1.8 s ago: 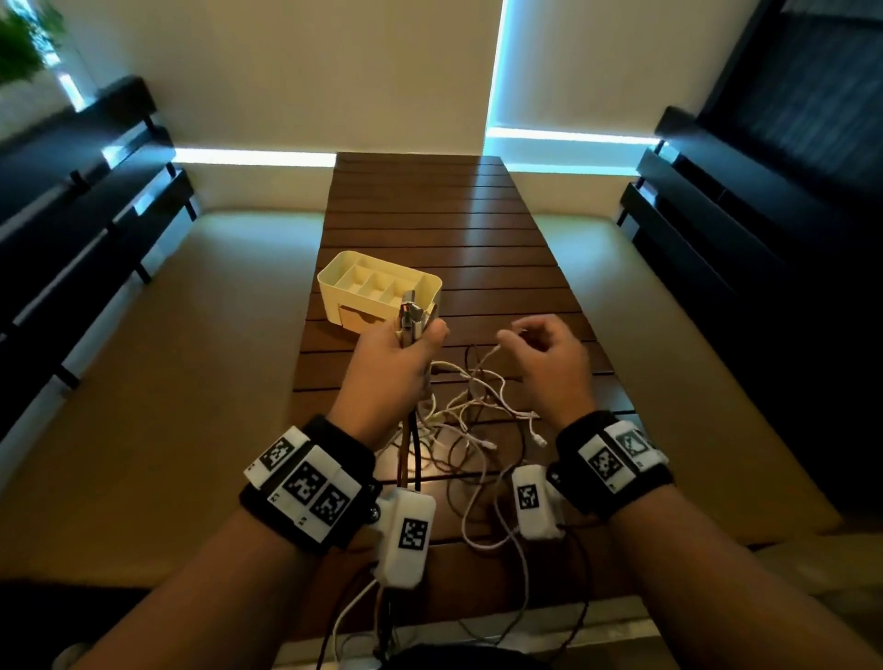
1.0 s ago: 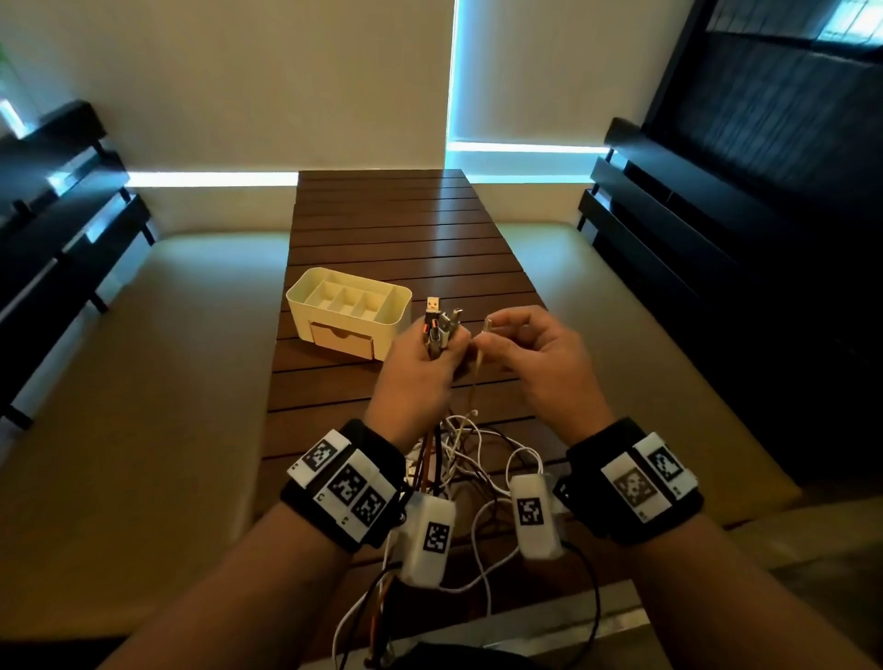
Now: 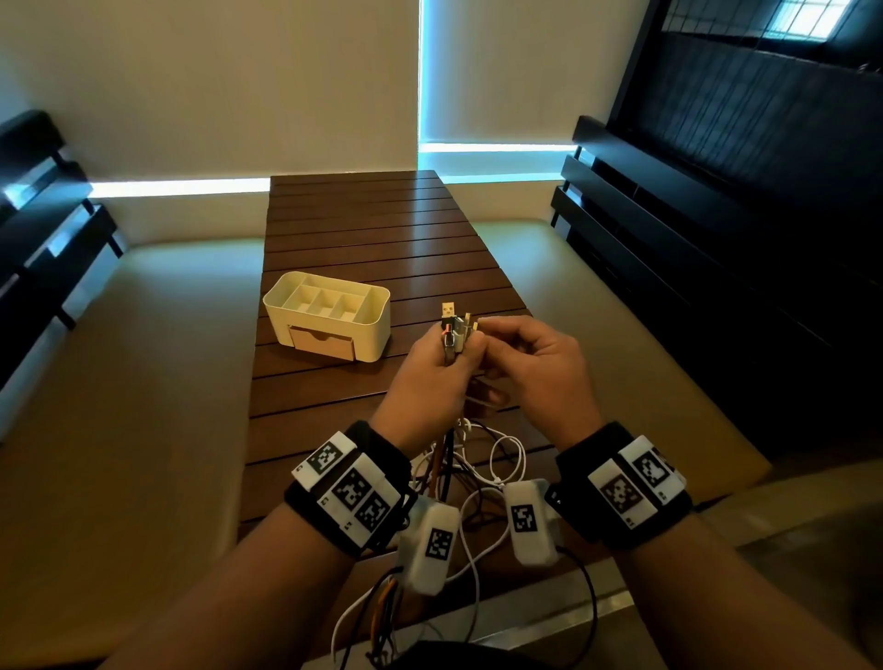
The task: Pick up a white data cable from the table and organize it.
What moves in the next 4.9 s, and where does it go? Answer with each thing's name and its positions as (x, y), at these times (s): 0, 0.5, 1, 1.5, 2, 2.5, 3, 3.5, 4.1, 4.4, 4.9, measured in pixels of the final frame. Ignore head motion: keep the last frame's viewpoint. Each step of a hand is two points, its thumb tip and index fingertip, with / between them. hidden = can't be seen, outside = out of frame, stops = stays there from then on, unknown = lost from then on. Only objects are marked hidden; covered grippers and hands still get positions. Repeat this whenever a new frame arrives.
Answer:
bundle of data cables: (453, 340) (418, 325) (366, 308) (421, 335) (393, 317) (353, 317) (422, 306) (408, 291) (354, 330) (382, 313) (411, 320)
white data cable: (466, 394) (445, 403) (445, 404) (468, 341) (440, 341) (420, 300) (442, 323) (444, 316) (441, 327) (445, 364) (451, 342)
black data cable: hidden hidden hidden (442, 416) (448, 423) (444, 373) (441, 375) (441, 377) (433, 411) (432, 420) (431, 405)
left hand: (481, 333)/(490, 334) (445, 316)/(450, 334) (392, 287)/(406, 301) (454, 343)/(445, 354) (425, 315)/(411, 333) (372, 315)/(371, 331) (441, 313)/(437, 319) (432, 299)/(424, 310) (375, 331)/(376, 339) (405, 313)/(406, 313) (441, 325)/(431, 345)
right hand: (483, 338)/(480, 322) (458, 377)/(451, 371) (459, 418)/(461, 431) (452, 331)/(450, 326) (436, 331)/(432, 351) (452, 307)/(447, 320) (442, 331)/(449, 336) (447, 324)/(435, 350) (483, 328)/(477, 345) (475, 338)/(476, 350) (444, 354)/(444, 367)

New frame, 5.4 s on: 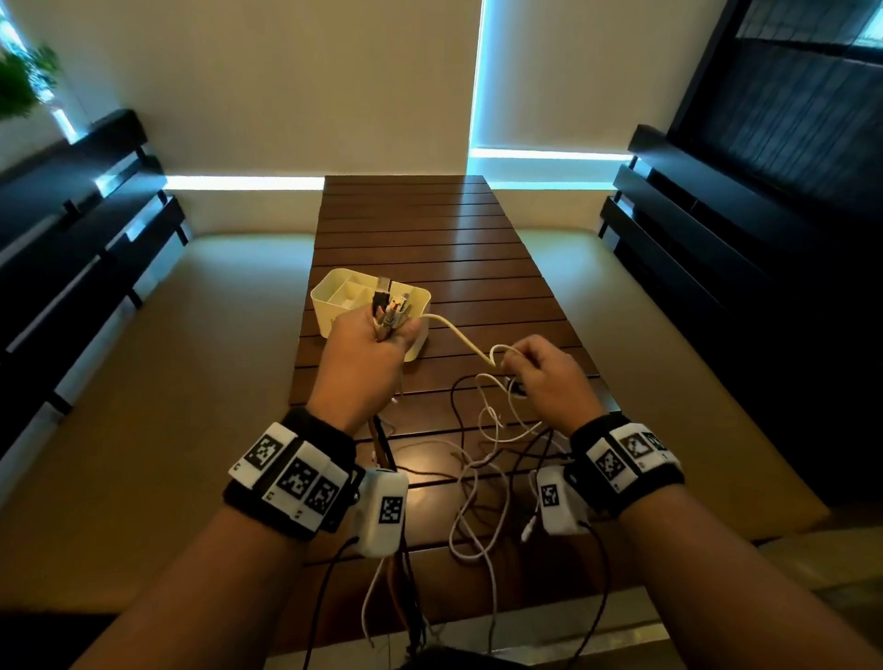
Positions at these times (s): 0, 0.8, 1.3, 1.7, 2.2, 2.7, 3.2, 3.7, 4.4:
bundle of data cables: (389, 318) (407, 300) (444, 323) (398, 293) (402, 299) (337, 318) (368, 307) (441, 330) (421, 324)
white data cable: (469, 343) (475, 359) (486, 340) (472, 308) (476, 318) (448, 361) (455, 382) (483, 334) (486, 331)
black data cable: (462, 414) (468, 412) (492, 450) (466, 437) (473, 456) (513, 437) (482, 443) (495, 437) (495, 437)
left hand: (417, 315)/(419, 326) (432, 297)/(434, 305) (468, 334)/(463, 346) (426, 295)/(419, 314) (430, 301)/(419, 326) (366, 320)/(369, 332) (393, 302)/(396, 310) (470, 342)/(466, 356) (451, 336)/(441, 354)
right hand: (508, 351)/(504, 364) (504, 335)/(498, 333) (480, 354)/(479, 353) (497, 383)/(496, 370) (482, 382)/(452, 377) (512, 351)/(501, 365) (489, 356)/(485, 360) (477, 337)/(469, 334) (496, 368)/(497, 344)

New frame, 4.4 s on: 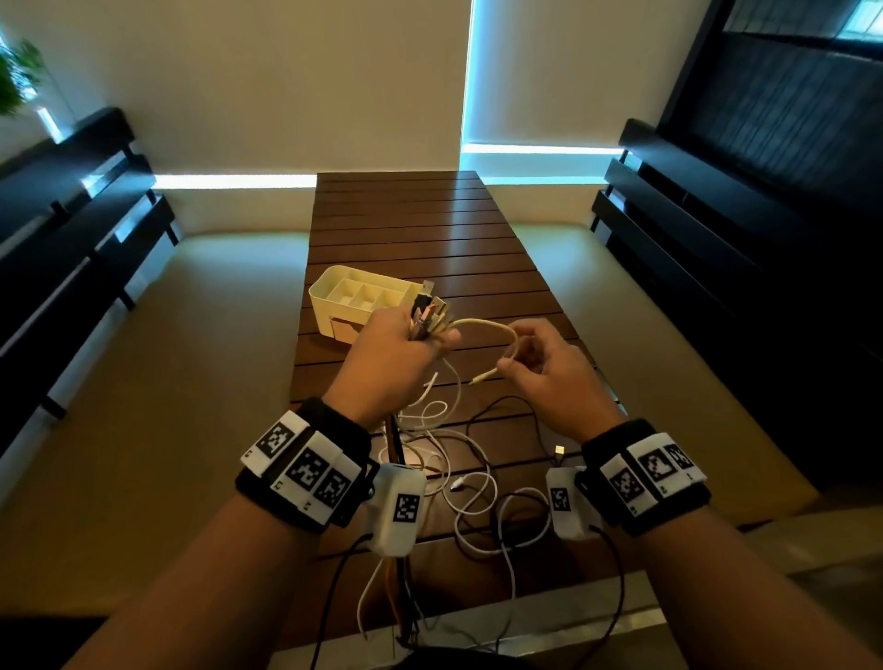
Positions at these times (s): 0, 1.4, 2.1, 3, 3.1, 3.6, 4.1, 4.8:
bundle of data cables: (426, 318) (362, 355) (331, 314) (345, 322) (350, 322) (328, 326) (324, 321) (341, 318)
white data cable: (490, 323) (371, 460) (394, 432) (381, 440) (381, 442) (364, 444) (369, 441) (377, 449)
left hand: (456, 328)/(446, 346) (393, 363)/(392, 383) (364, 317)/(375, 325) (377, 323)/(383, 329) (380, 324)/(390, 333) (361, 328)/(371, 338) (357, 320)/(366, 324) (374, 319)/(384, 329)
right hand: (499, 360)/(501, 336) (379, 482)/(374, 471) (431, 445)/(449, 492) (386, 494)/(393, 521) (366, 494)/(377, 505) (367, 492)/(382, 493) (400, 564)/(400, 547) (417, 474)/(413, 418)

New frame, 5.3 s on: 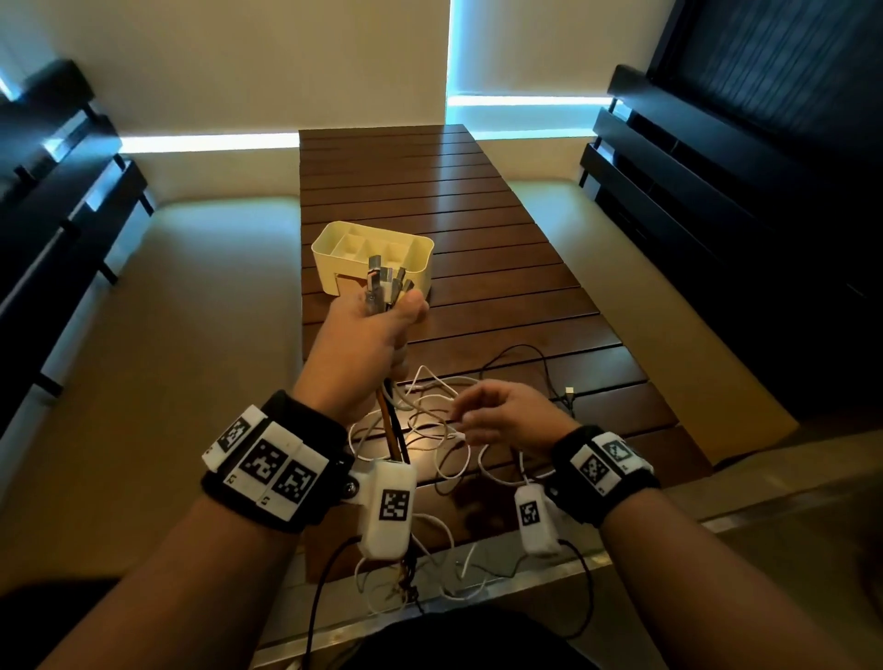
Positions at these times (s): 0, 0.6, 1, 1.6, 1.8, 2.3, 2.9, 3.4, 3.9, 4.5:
bundle of data cables: (382, 293) (372, 288) (386, 274) (401, 263) (416, 262) (462, 262) (485, 268) (482, 267) (426, 226) (472, 258)
white data cable: (486, 463) (448, 446) (455, 436) (489, 332) (502, 313) (513, 292) (568, 291) (582, 304) (537, 315) (571, 255)
left hand: (414, 291)/(421, 308) (403, 283)/(409, 301) (418, 269)/(419, 292) (432, 257)/(437, 274) (447, 252)/(453, 271) (508, 256)/(496, 277) (521, 260)/(515, 278) (519, 256)/(518, 279) (469, 208)/(460, 247) (510, 264)/(497, 284)
right hand: (464, 421)/(454, 410) (449, 442)/(457, 450) (454, 457)/(462, 454) (498, 320)/(494, 318) (504, 301)/(501, 296) (492, 309)/(488, 308) (522, 253)/(513, 249) (528, 256)/(525, 260) (523, 335)/(522, 347) (541, 275)/(539, 282)

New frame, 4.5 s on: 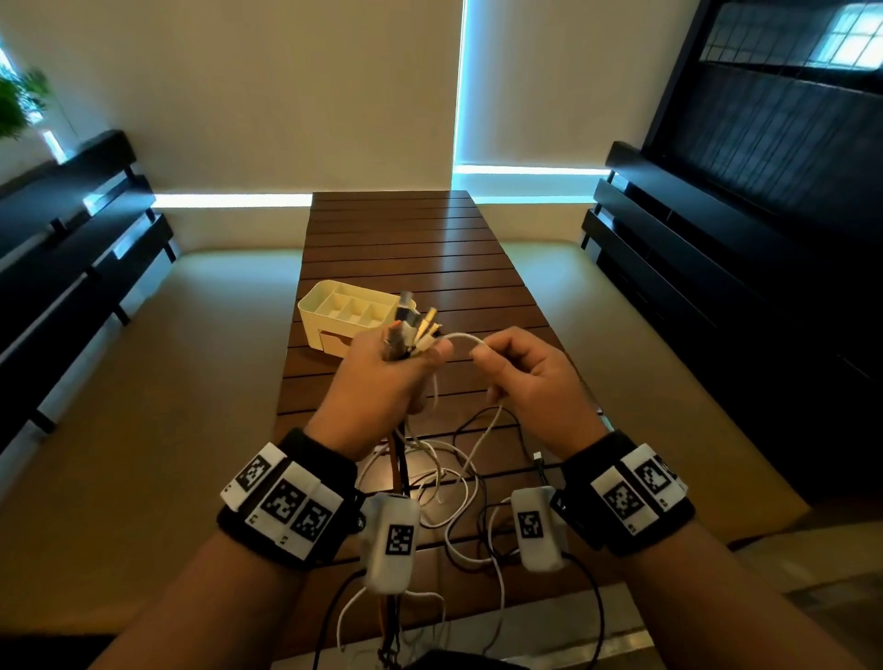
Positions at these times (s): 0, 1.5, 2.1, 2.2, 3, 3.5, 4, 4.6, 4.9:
bundle of data cables: (407, 336) (339, 314) (425, 340) (393, 323) (428, 356) (386, 342) (434, 371) (364, 345) (360, 343)
white data cable: (477, 345) (464, 382) (469, 357) (469, 338) (467, 367) (457, 374) (472, 397) (446, 503) (440, 487)
left hand: (444, 342)/(432, 361) (373, 307)/(370, 327) (457, 354)/(446, 367) (427, 327)/(425, 340) (462, 364)/(444, 382) (413, 343)/(413, 340) (468, 386)/(454, 394) (397, 349)/(390, 367) (394, 344)/(391, 352)
right hand: (479, 353)/(475, 360) (497, 375)/(502, 389) (475, 356)/(474, 367) (485, 359)/(483, 372) (472, 366)/(467, 380) (483, 407)/(476, 422) (479, 381)/(469, 394) (479, 542)/(480, 562) (463, 583)/(477, 586)

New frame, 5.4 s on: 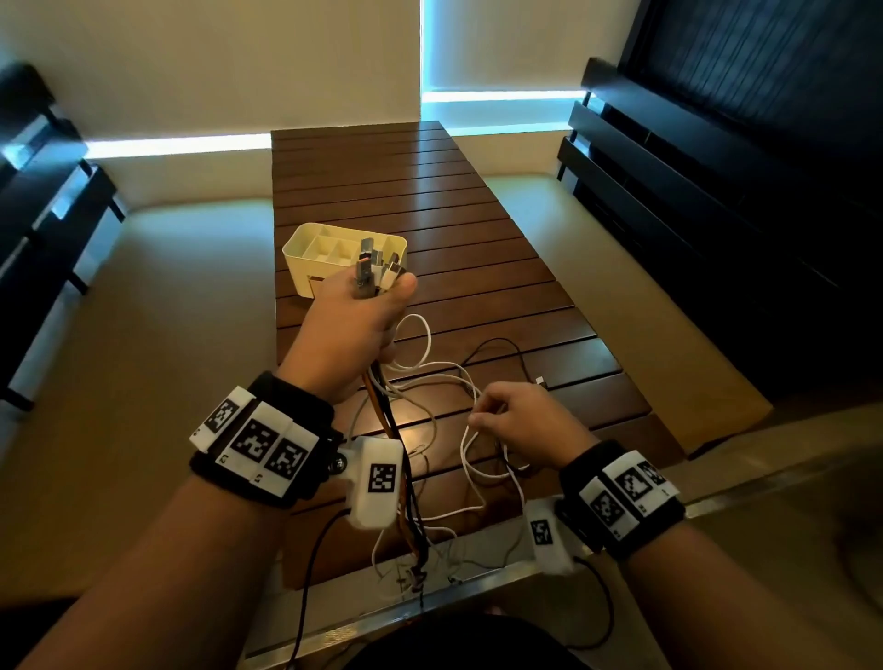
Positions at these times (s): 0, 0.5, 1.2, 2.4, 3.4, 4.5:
bundle of data cables: (373, 273) (354, 285) (343, 284) (344, 297) (399, 296) (435, 300)
white data cable: (448, 380) (424, 387) (410, 379) (425, 400) (455, 401) (474, 399)
left hand: (410, 278)/(401, 286) (389, 288)/(390, 291) (377, 288)/(377, 308) (378, 304)/(364, 319) (431, 304)/(423, 311) (465, 295)/(453, 321)
right hand: (466, 415)/(471, 419) (435, 445)/(427, 437) (425, 378)/(430, 354) (456, 458)/(455, 450) (466, 420)/(468, 369) (563, 371)/(560, 373)

